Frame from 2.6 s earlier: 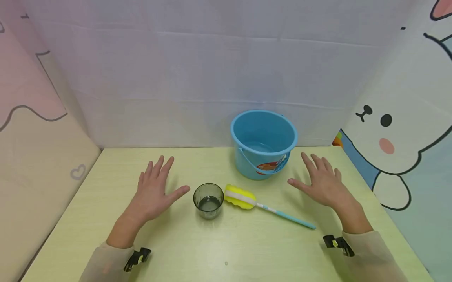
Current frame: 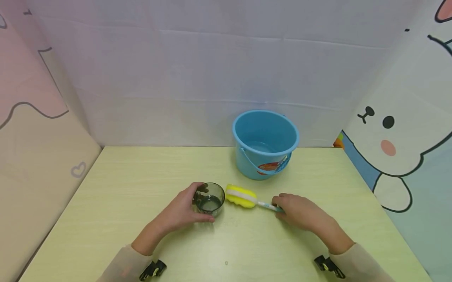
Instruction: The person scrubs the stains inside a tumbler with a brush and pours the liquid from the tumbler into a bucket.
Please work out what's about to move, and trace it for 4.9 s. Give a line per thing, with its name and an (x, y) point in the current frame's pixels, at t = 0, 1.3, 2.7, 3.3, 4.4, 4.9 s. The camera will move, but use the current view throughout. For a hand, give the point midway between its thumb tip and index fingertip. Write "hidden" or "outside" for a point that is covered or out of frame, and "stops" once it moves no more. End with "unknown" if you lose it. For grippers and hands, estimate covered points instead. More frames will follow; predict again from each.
smoky gray glass tumbler: (210, 200) (211, 199) (215, 201) (221, 202) (224, 201) (225, 201)
yellow sponge brush with teal handle: (269, 206) (277, 187) (266, 175) (257, 173) (241, 175) (234, 175)
left hand: (209, 201) (211, 201) (215, 201) (221, 202) (225, 202) (225, 201)
right hand: (275, 214) (284, 192) (274, 175) (268, 173) (247, 174) (239, 174)

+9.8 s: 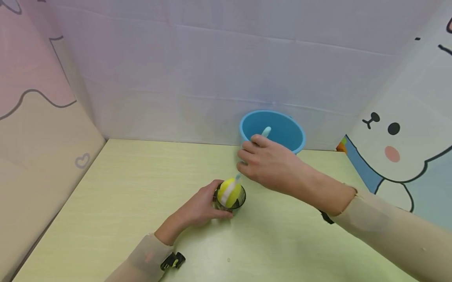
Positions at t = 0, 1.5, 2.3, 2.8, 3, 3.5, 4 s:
yellow sponge brush with teal handle: (244, 169) (254, 168) (255, 169) (252, 169) (250, 169) (248, 167) (250, 164)
right hand: (249, 168) (262, 168) (262, 171) (260, 171) (258, 169) (257, 165) (258, 162)

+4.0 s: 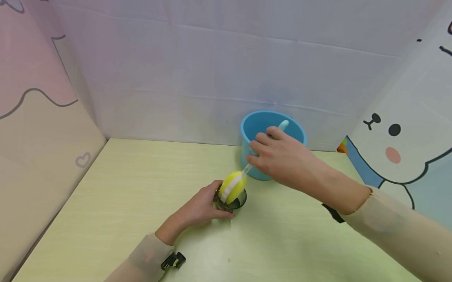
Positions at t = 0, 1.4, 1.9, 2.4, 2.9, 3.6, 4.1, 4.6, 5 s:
yellow sponge brush with teal handle: (251, 164) (261, 167) (259, 168) (254, 168) (250, 166) (253, 161) (259, 160) (265, 161) (267, 164)
right hand: (259, 162) (268, 168) (264, 171) (262, 169) (259, 164) (261, 160) (266, 160) (271, 163) (274, 167)

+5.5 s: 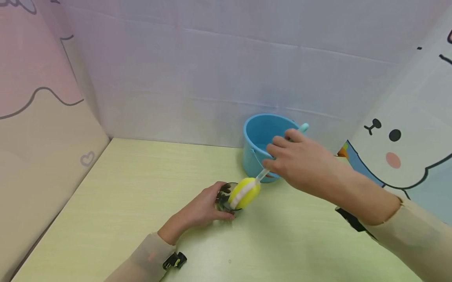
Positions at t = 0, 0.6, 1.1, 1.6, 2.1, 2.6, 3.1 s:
yellow sponge brush with teal handle: (267, 169) (259, 170) (255, 167) (254, 164) (258, 161) (266, 161) (272, 163)
right hand: (274, 171) (266, 170) (261, 168) (263, 162) (264, 162) (274, 159) (282, 160)

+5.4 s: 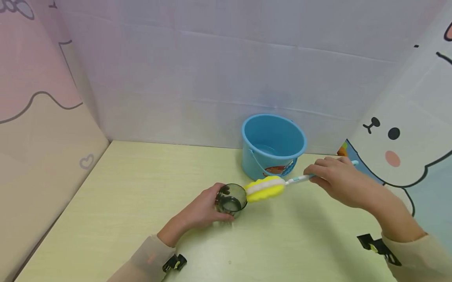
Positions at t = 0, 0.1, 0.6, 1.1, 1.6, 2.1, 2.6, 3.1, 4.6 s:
yellow sponge brush with teal handle: (300, 179) (302, 180) (305, 187) (305, 194) (304, 198) (304, 202) stops
right hand: (307, 182) (308, 183) (312, 191) (311, 196) (309, 201) (308, 204) (307, 206) (306, 208) (311, 149)

